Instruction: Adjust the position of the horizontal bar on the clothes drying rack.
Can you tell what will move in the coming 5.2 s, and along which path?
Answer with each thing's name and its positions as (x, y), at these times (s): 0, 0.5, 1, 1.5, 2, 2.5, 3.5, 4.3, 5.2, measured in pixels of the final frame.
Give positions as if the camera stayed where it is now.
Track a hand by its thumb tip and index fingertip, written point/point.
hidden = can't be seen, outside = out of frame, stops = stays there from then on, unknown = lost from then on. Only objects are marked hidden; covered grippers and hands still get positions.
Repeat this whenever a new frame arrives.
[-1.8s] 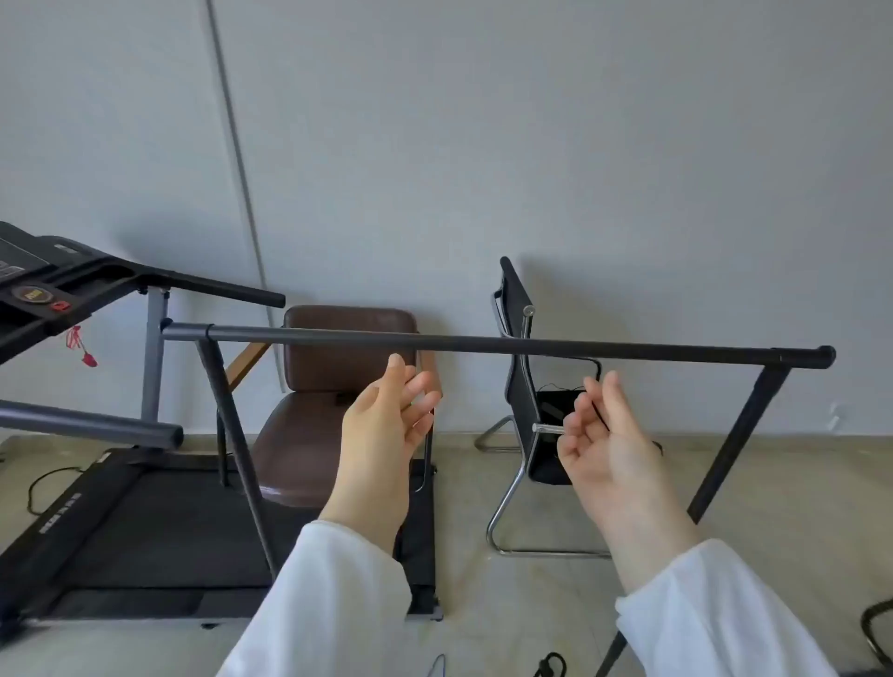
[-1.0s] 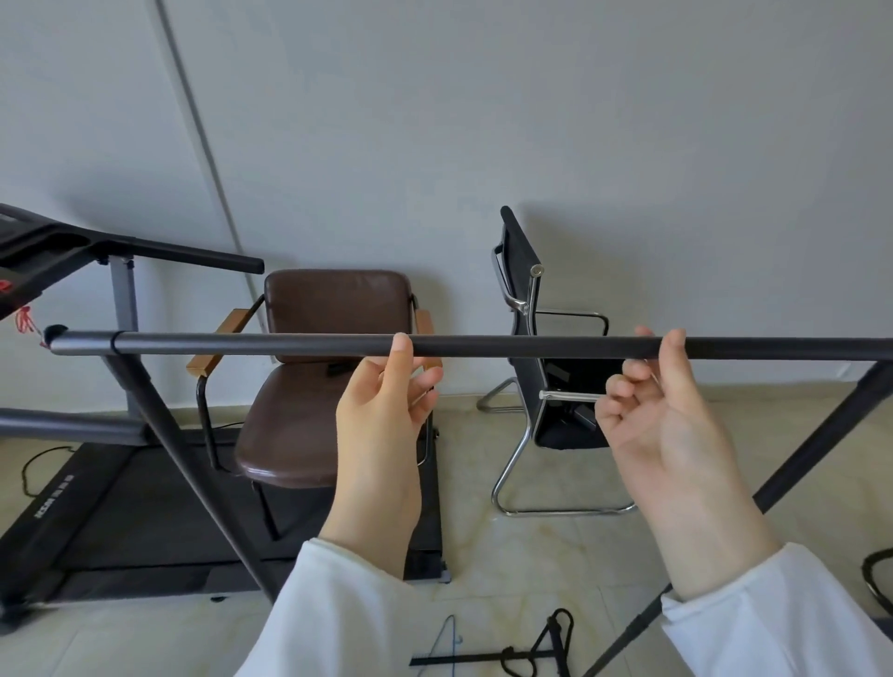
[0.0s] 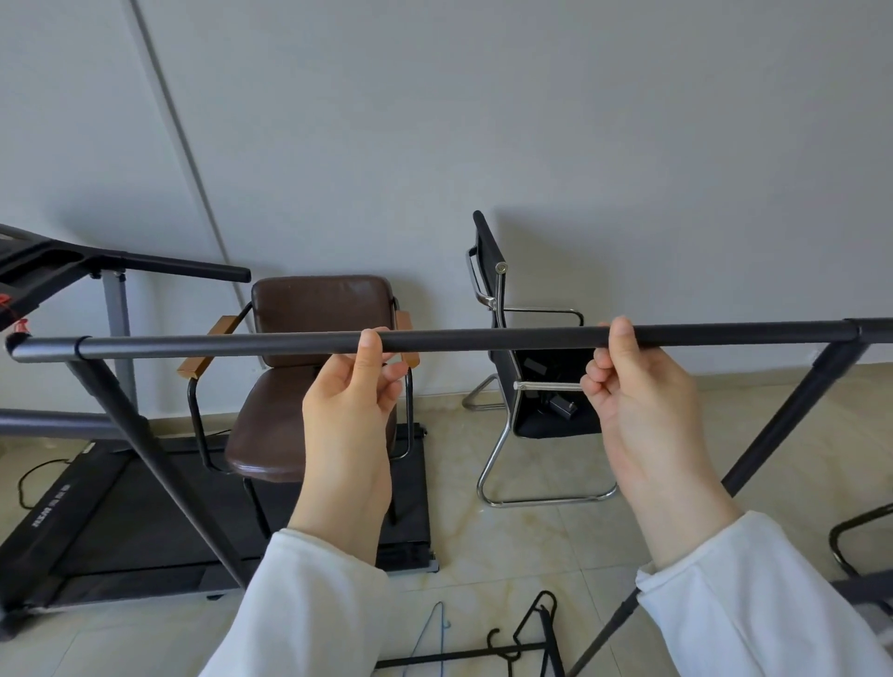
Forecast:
black clothes drying rack: (474, 339) (496, 385) outside hidden hidden hidden hidden hidden hidden
left hand: (368, 326)/(391, 333) (400, 351)/(428, 378) (654, 482)/(685, 555) unknown
right hand: (618, 318)/(607, 352) (776, 390)/(732, 430) unknown

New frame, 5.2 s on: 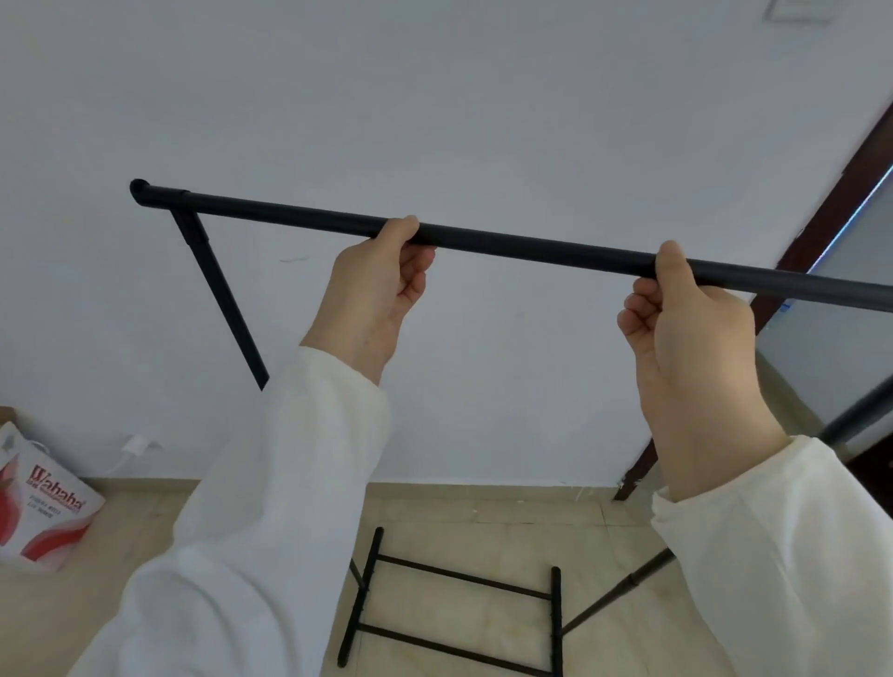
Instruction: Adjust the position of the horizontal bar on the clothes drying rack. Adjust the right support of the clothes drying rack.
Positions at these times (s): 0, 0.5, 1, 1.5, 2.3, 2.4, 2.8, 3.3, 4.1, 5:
black clothes drying rack: (481, 241) (484, 209) (489, 201) (489, 203) (493, 209) (493, 208) (494, 209) (500, 217) (525, 230) (525, 230)
left hand: (416, 219)/(426, 228) (425, 183)/(434, 190) (435, 177)/(443, 182) (437, 179)/(445, 184) (439, 183)/(449, 188) (439, 183)/(449, 187) (437, 182)/(449, 189) (431, 185)/(448, 195) (561, 272)/(578, 288) (842, 307)/(848, 277)
right hand: (669, 242)/(648, 268) (638, 213)/(616, 231) (637, 208)/(614, 228) (630, 212)/(607, 228) (619, 214)/(599, 229) (618, 213)/(599, 228) (614, 214)/(595, 229) (622, 220)/(602, 235) (681, 321)/(670, 323) (781, 443)/(800, 421)

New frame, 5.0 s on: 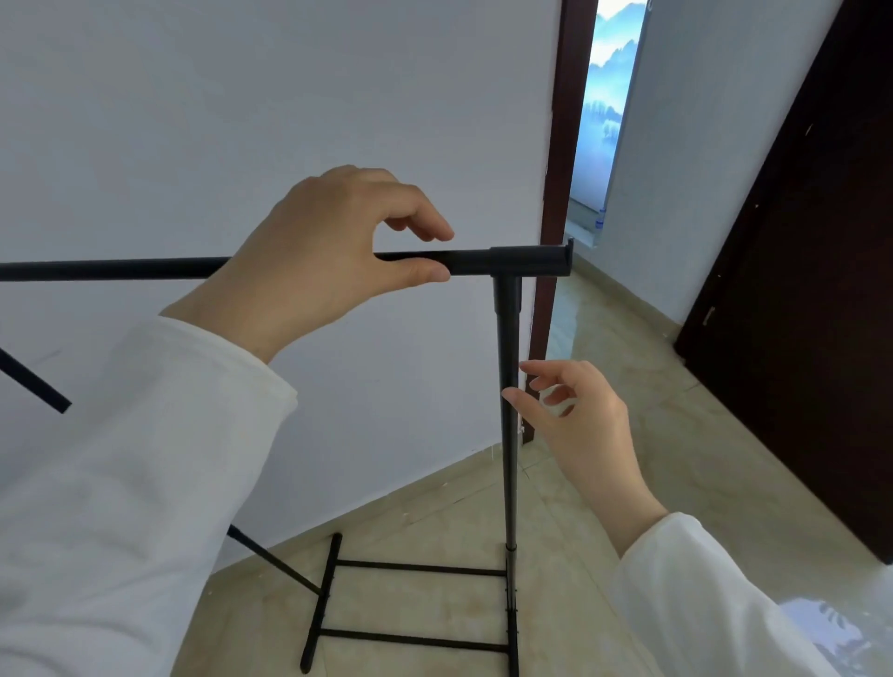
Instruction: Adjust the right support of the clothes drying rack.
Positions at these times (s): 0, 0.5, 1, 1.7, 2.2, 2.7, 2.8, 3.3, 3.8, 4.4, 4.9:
black clothes drying rack: (195, 268) (183, 256) (152, 219) (172, 192) (226, 180) (256, 171) (260, 171) (282, 169) (299, 163) (311, 170) (311, 170)
left hand: (451, 264)/(456, 232) (436, 250)/(437, 237) (388, 174)/(390, 163) (395, 126)/(393, 122) (428, 119)/(425, 115) (446, 119)/(440, 115) (450, 122)/(444, 118) (461, 130)/(457, 126) (468, 128)/(464, 124) (487, 107)/(492, 99) (830, 347)/(837, 340)
right hand: (506, 386)/(519, 358) (493, 372)/(496, 361) (458, 299)/(459, 288) (451, 234)/(452, 226) (470, 221)/(473, 211) (481, 217)/(485, 208) (483, 218)/(485, 209) (491, 222)/(494, 214) (496, 222)/(498, 216) (555, 232)/(560, 229) (881, 461)/(890, 461)

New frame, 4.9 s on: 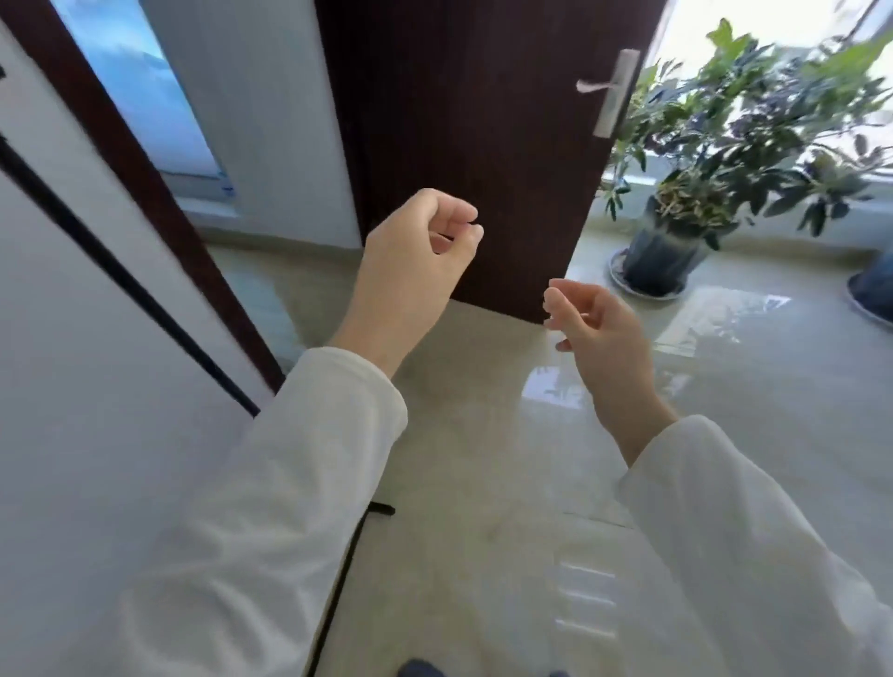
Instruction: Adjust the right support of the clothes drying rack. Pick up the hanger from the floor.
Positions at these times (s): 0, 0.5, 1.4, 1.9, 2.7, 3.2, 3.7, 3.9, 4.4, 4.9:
left hand: (478, 220)/(477, 211) outside outside outside outside outside outside outside outside outside
right hand: (545, 286)/(548, 283) outside unknown

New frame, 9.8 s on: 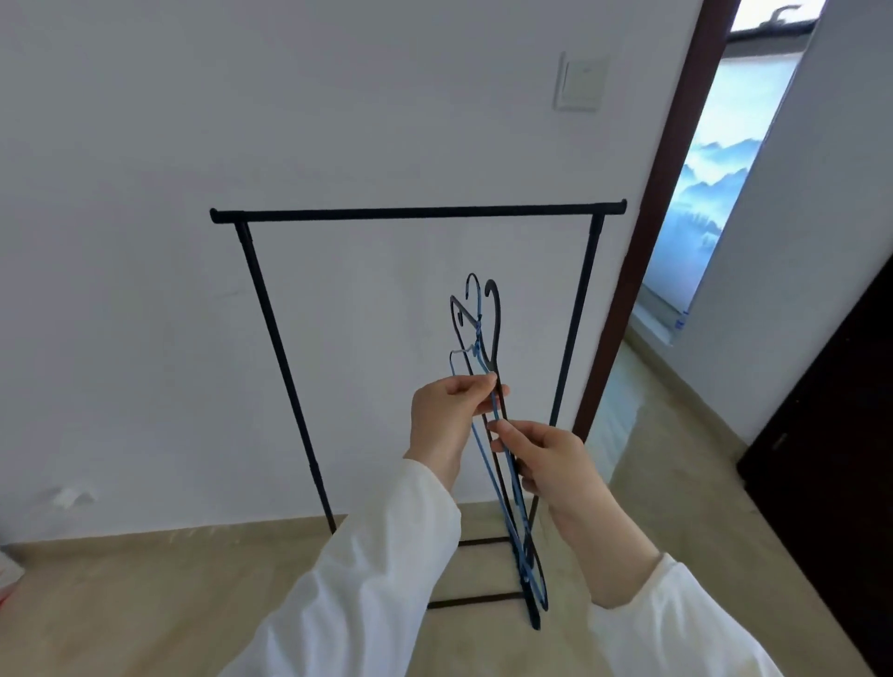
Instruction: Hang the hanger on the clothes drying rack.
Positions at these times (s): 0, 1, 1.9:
blue wire hanger: (493, 440) (460, 286) (460, 299)
black plastic hanger: (504, 433) (465, 275) (465, 289)
left hand: (493, 373)/(502, 381) (460, 235)/(465, 240) (457, 256)/(463, 261)
right hand: (497, 420)/(486, 424) (457, 260)/(449, 269) (459, 270)/(449, 286)

